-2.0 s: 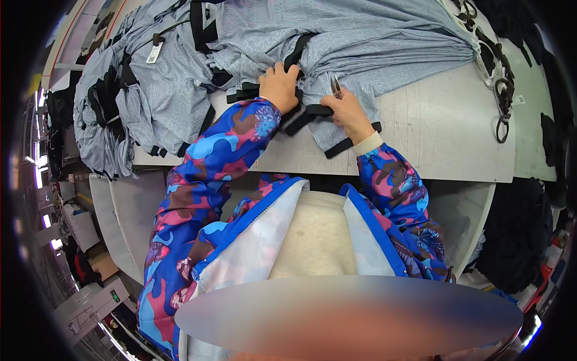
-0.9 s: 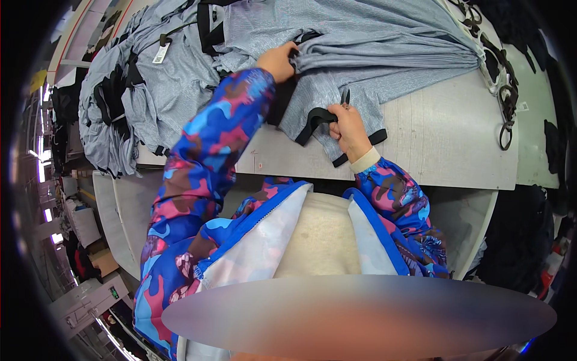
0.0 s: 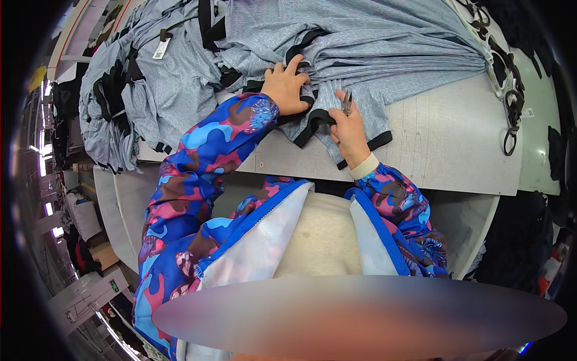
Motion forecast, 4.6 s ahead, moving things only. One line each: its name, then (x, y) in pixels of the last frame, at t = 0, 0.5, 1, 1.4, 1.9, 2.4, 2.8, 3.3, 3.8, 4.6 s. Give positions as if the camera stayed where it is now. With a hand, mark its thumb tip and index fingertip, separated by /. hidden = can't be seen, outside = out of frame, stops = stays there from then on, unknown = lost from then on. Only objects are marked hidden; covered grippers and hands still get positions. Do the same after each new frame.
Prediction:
small metal thread snips: (347, 103) (351, 103) (355, 102) (359, 104) (334, 100) (337, 101) (324, 93) (362, 109) (264, 109) (338, 123)
stack of grey polo shirts with black trim: (350, 49) (348, 44) (332, 31) (319, 24) (367, 25) (344, 33) (353, 28) (376, 39) (386, 35) (394, 56)
left hand: (303, 103)/(305, 82) (295, 93)/(302, 80) (298, 73)/(305, 60) (314, 68)/(323, 60) (290, 79)/(301, 67) (315, 130)/(318, 98) (297, 99)/(307, 82) (289, 24)/(299, 11) (308, 3)/outside (293, 30)/(311, 16)
right hand: (332, 112)/(338, 93) (335, 112)/(336, 97) (341, 112)/(338, 99) (338, 111)/(337, 96) (319, 107)/(322, 93) (326, 108)/(328, 102) (323, 95)/(321, 93) (349, 114)/(356, 100) (278, 110)/(278, 109) (345, 120)/(339, 108)

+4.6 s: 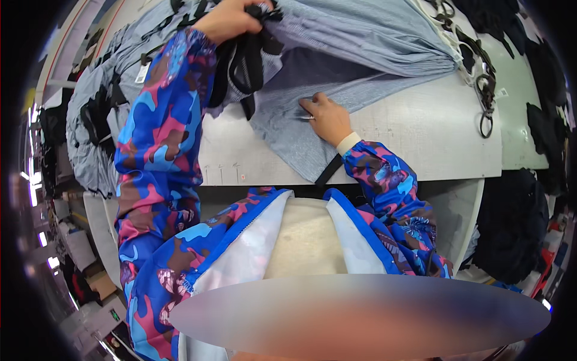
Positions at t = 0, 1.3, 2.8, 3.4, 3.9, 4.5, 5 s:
stack of grey polo shirts with black trim: (347, 41) (308, 49) (306, 41) (322, 41) (289, 31) stops
crumpled grey polo shirt with black trim: (86, 140) (86, 140) (86, 140) (86, 140) (86, 140) (71, 139) (85, 136)
left hand: (257, 31)/(272, 18) (319, 139)/(316, 131) (417, 124)/(412, 110) (282, 53)/(276, 42) (247, 66)/(238, 52) (87, 123)/(87, 124) (116, 111)/(114, 106)
right hand: (315, 113)/(308, 102) (403, 58)/(402, 58) (366, 46)/(359, 35) (397, 41)/(396, 31) (388, 90)/(390, 79) (417, 85)/(419, 77) (426, 92)/(425, 81)

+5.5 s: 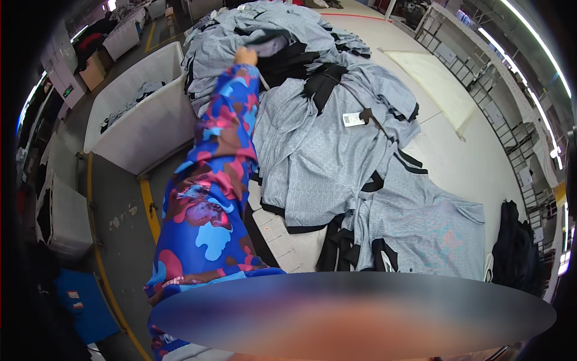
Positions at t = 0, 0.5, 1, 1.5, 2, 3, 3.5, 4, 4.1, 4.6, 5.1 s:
small metal thread snips: hidden hidden (412, 345) outside (402, 348) outside outside outside outside outside outside
stack of grey polo shirts with black trim: (419, 242) (419, 242) (419, 242) (400, 307) (414, 293) (401, 301) (412, 293) (392, 257) (406, 289) (415, 288) (413, 289)
crumpled grey polo shirt with black trim: (248, 38) (243, 52) (278, 62) stops
grey polo shirt with black trim: hidden hidden hidden hidden hidden hidden hidden hidden hidden (404, 359) (397, 345)
left hand: (252, 50)/(249, 50) (278, 101)/(280, 98) (397, 242)/(402, 237) (364, 308)/(378, 306) (399, 336)/(411, 323) outside/(381, 359) (374, 352)/(385, 348) (394, 213)/(409, 202) (435, 248)/(450, 234) (409, 322)/(411, 316) (374, 341)/(386, 337)
right hand: (422, 340)/(428, 336) (419, 333)/(423, 331) (408, 346)/(413, 342) outside (398, 350)/(400, 354) outside outside outside outside outside outside

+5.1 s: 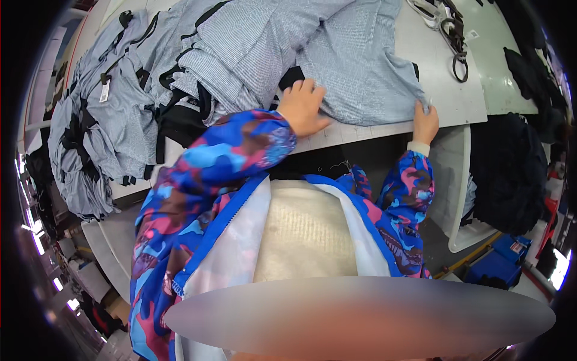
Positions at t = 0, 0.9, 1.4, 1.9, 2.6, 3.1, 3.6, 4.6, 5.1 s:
small metal thread snips: (427, 106) (346, 145) (373, 107) (380, 97) (411, 93) (397, 113) (394, 112) (389, 109) (377, 121)
grey polo shirt with black trim: (356, 77) (341, 62) (342, 64) (347, 48) (353, 42) (360, 40) (409, 82) stops
grey polo shirt with black trim: hidden hidden hidden hidden hidden hidden hidden (340, 59) (332, 68)
left hand: (317, 107)/(319, 91) (336, 108)/(335, 101) (344, 112)/(342, 109) (357, 88)/(366, 74) (367, 74)/(371, 79) (351, 79)/(358, 72) (345, 99)/(347, 88) (357, 103)/(359, 94) (358, 105)/(355, 100)
right hand: (415, 103)/(427, 106) (341, 143)/(340, 136) (357, 106)/(359, 103) (369, 96)/(373, 94) (401, 89)/(396, 92) (390, 108)/(393, 101) (444, 135)/(446, 133) (379, 102)/(373, 96) (365, 116)/(361, 112)

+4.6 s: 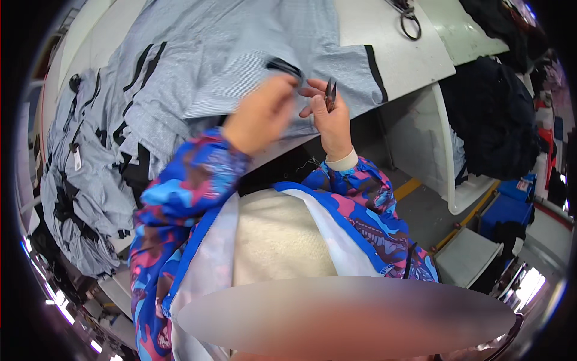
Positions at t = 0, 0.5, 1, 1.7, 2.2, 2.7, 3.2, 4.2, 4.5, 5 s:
small metal thread snips: (330, 96) (324, 110) (333, 112) (338, 79) (338, 75) (325, 85) (321, 85) (346, 79) (342, 93) (342, 86)
grey polo shirt with black trim: (257, 63) (261, 72) (258, 73) (266, 57) (266, 50) (265, 50) (264, 50) (272, 54) (264, 54) (266, 45)
left hand: (290, 102)/(289, 92) (299, 100)/(295, 95) (290, 102)/(293, 98) (294, 87)/(300, 84) (301, 85)/(305, 86) (303, 87)/(306, 89) (303, 87)/(305, 89) (262, 97)/(262, 88) (273, 88)/(279, 81) (244, 67)/(256, 65)
right hand: (315, 93)/(309, 87) (310, 110)/(305, 107) (319, 110)/(329, 97) (327, 84)/(324, 88) (329, 78)/(333, 74) (318, 89)/(324, 79) (319, 87)/(324, 80) (335, 85)/(336, 86) (325, 94)/(330, 90) (335, 79)/(331, 79)

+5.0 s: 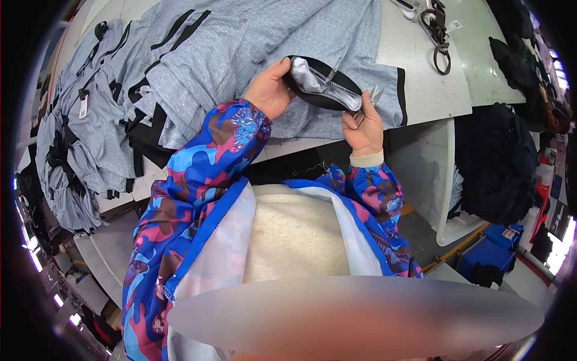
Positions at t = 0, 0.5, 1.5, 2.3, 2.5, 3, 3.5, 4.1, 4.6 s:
small metal thread snips: (371, 101) (366, 95) (357, 85) (353, 93) (355, 93) (353, 90) (352, 93) (339, 92) (362, 90)
grey polo shirt with black trim: (311, 43) (316, 43) (355, 71) stops
grey polo shirt with black trim: hidden hidden (229, 45) (301, 56) (301, 50) stops
left hand: (286, 57)/(297, 59) (297, 74)/(299, 58) (191, 47)/(183, 43) (300, 91)/(300, 78) (300, 80)/(303, 79) (322, 90)/(331, 77) (324, 81)/(328, 83) stops
right hand: (367, 93)/(363, 92) (357, 100)/(362, 86) (345, 85)/(346, 83) (341, 95)/(337, 96) (343, 94)/(339, 95) (339, 90)/(336, 89) (344, 93)/(350, 87) (332, 95)/(342, 89) (350, 86)/(357, 82)

